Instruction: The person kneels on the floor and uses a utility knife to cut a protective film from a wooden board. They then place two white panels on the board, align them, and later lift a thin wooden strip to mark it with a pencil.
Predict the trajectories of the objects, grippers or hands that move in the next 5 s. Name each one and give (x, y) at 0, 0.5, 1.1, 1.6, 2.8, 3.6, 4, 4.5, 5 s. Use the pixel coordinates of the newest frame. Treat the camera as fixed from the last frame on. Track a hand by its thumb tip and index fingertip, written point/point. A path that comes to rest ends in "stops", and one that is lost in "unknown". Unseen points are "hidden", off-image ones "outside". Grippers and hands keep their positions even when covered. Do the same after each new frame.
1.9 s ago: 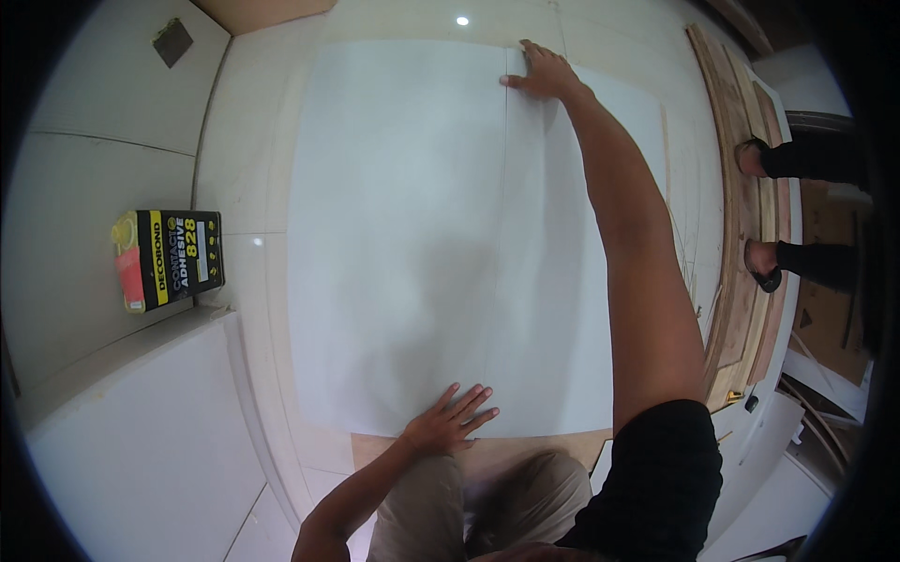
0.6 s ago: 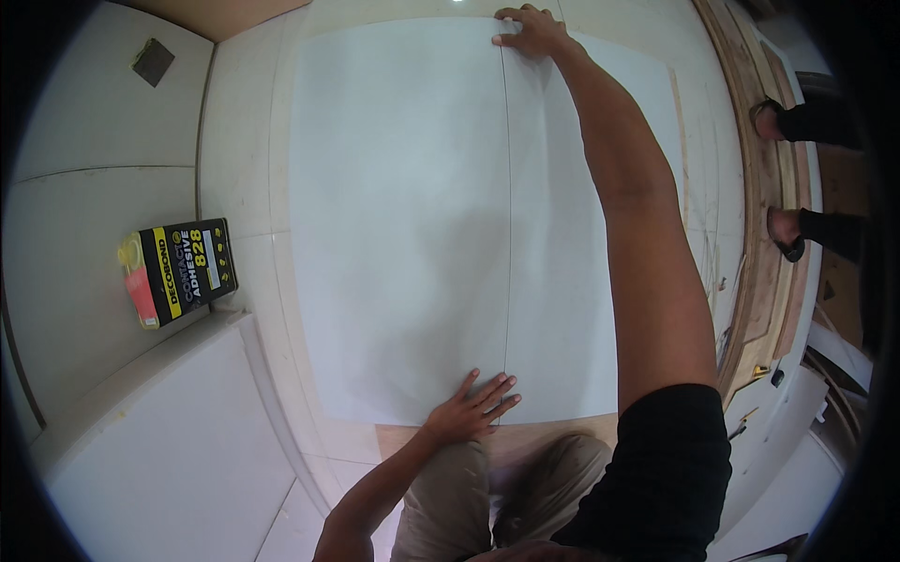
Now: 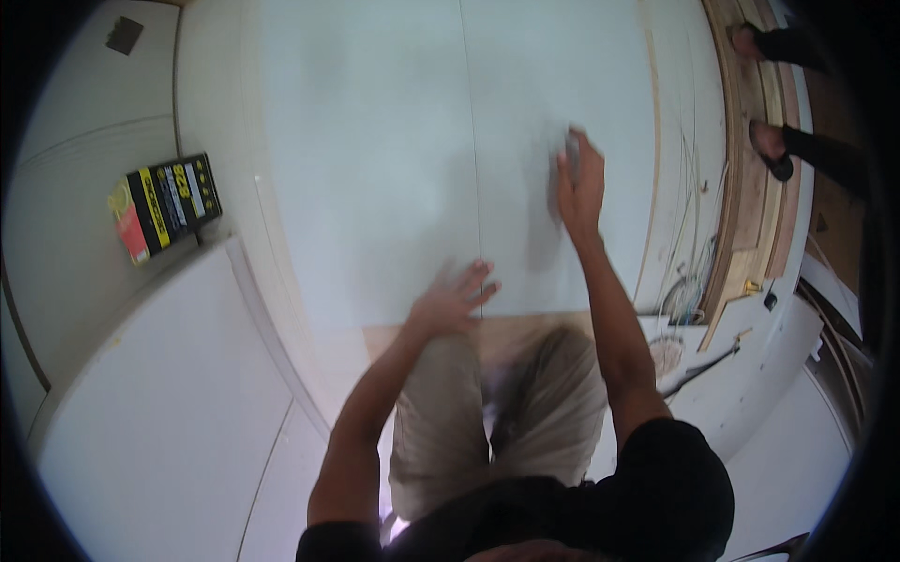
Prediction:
white rectangular panel: (368, 126) (368, 126) (364, 112) (369, 130) (702, 152) (706, 183) (709, 160) (711, 150) (719, 160)
white rectangular panel: (565, 119) (565, 119) (565, 119) (565, 119) (565, 119) (545, 118) (546, 113) (494, 98) (405, 134)
left hand: (481, 324)/(498, 286) (307, 280)/(287, 276) (281, 259)/(292, 255) (286, 295)/(305, 297) (650, 291)/(631, 259) (505, 244)/(473, 248) (500, 237)/(486, 246) (395, 214)/(392, 226) (325, 263)/(326, 270)
right hand: (561, 157)/(574, 134) (507, 306)/(503, 293) (478, 293)/(492, 281) (514, 258)/(527, 249) (768, 351)/(771, 344) (750, 345)/(756, 339) (743, 340)/(752, 341) (744, 329)/(758, 330) (749, 329)/(764, 327)

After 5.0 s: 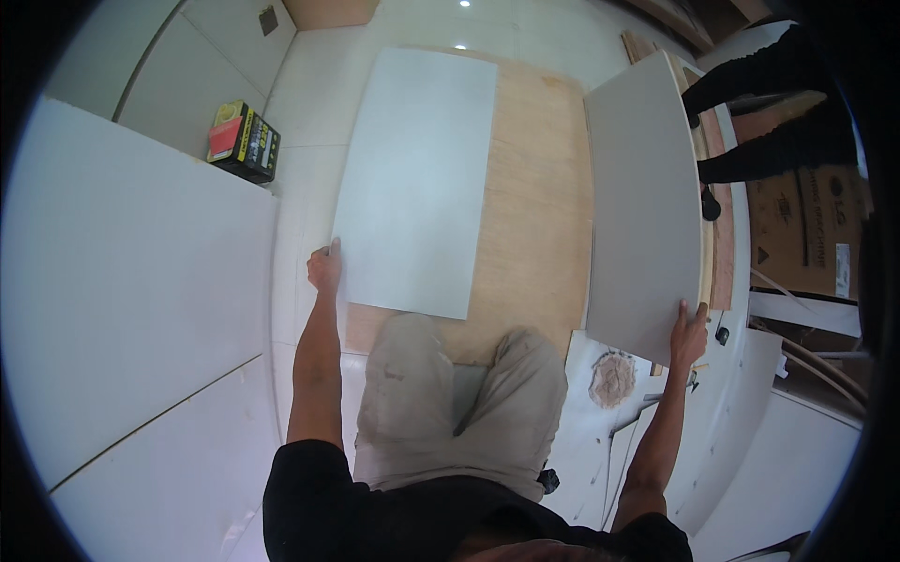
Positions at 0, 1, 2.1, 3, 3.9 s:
white rectangular panel: (647, 204) (601, 200) (542, 197) (536, 227) (543, 193)
white rectangular panel: (416, 176) (483, 225) stops
left hand: (337, 240)/(332, 253) (513, 265)/(506, 276) (458, 320)/(457, 329) (461, 319)/(465, 325) (463, 318)/(468, 320)
right hand: (684, 303)/(701, 305) (658, 290)/(656, 300) (590, 278)/(594, 284) (589, 277)/(600, 276) (591, 280)/(600, 272)

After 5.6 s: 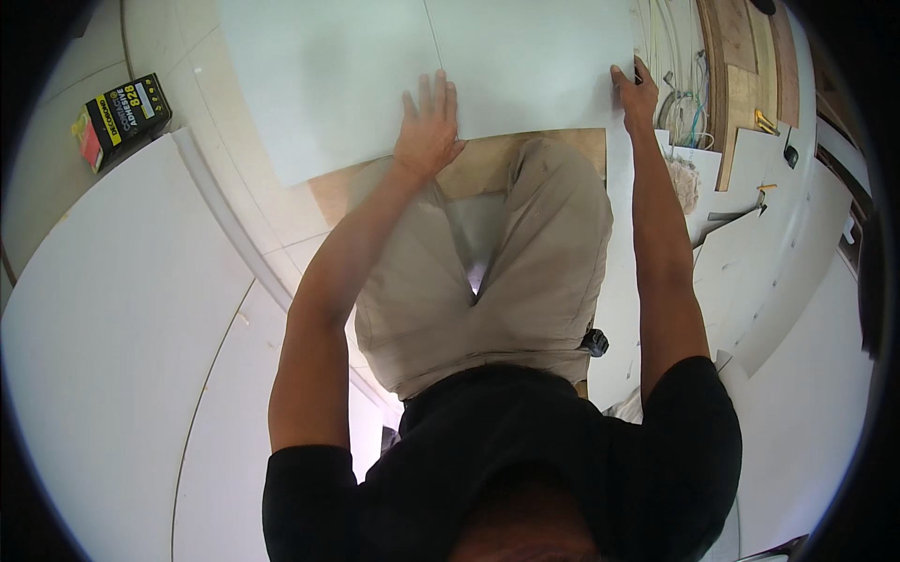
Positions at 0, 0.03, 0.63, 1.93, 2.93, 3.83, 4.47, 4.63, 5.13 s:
white rectangular panel: (532, 35) (532, 36) (518, 9) outside (534, 34) outside stops
white rectangular panel: (330, 49) (330, 49) (330, 49) outside (336, 51) outside stops
left hand: (463, 144)/(452, 85) (462, 143)/(451, 85) (456, 143)/(450, 88) (251, 9)/(224, 34) (325, 149)/(282, 140) (362, 84)/(347, 64) outside stops
right hand: (612, 67)/(632, 57) (612, 66)/(632, 57) (608, 65)/(627, 54) outside (599, 99)/(608, 75) (596, 127)/(597, 110) unknown

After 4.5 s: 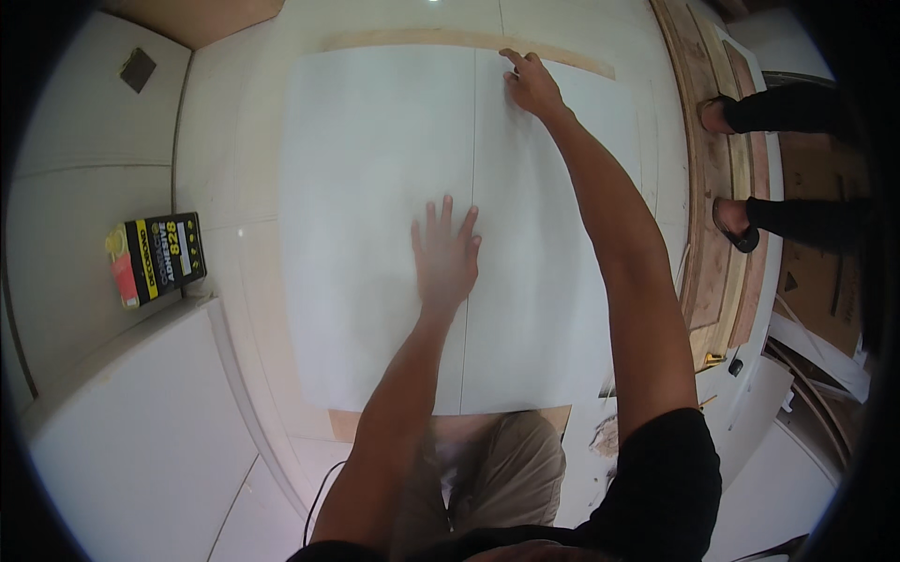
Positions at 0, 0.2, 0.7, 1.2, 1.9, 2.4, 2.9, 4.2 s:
left hand: (476, 238)/(473, 209) (472, 236)/(470, 207) (474, 237)/(471, 209) (476, 236)/(475, 210) (427, 283)/(422, 255) (342, 485)/(345, 477) (380, 527)/(385, 519) unknown
right hand: (507, 76)/(502, 60) (495, 62)/(485, 49) (488, 62)/(468, 51) (489, 70)/(482, 51) (581, 404)/(579, 405) (555, 451)/(552, 450) (545, 462)/(541, 460) unknown

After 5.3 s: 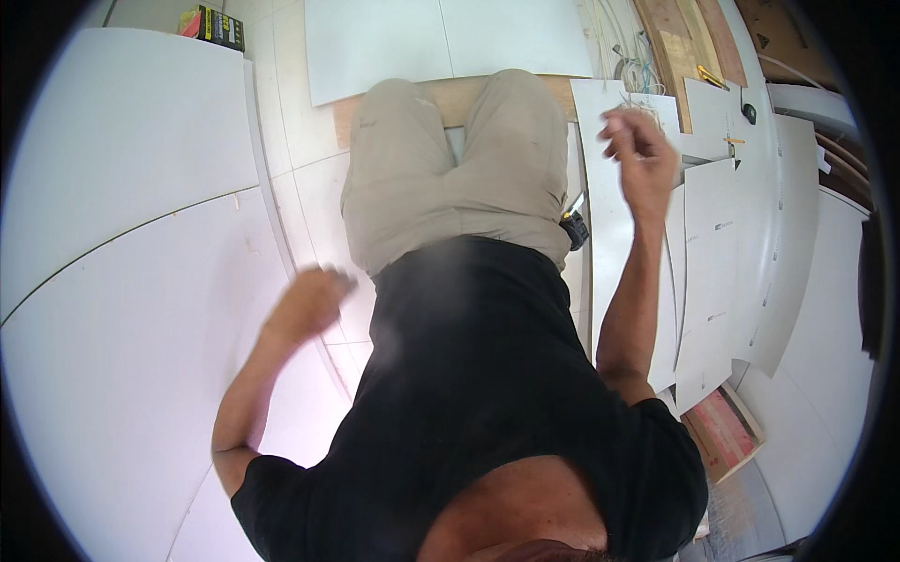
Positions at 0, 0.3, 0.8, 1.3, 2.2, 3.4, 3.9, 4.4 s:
left hand: (333, 302)/(348, 295) (381, 335)/(385, 322) (377, 323)/(388, 311) (382, 326)/(388, 313) (382, 326)/(391, 312) (380, 325)/(383, 313) (379, 329)/(381, 318) (378, 325)/(377, 308)
right hand: (610, 126)/(606, 121) (527, 158)/(532, 158) (518, 143)/(527, 150) stops

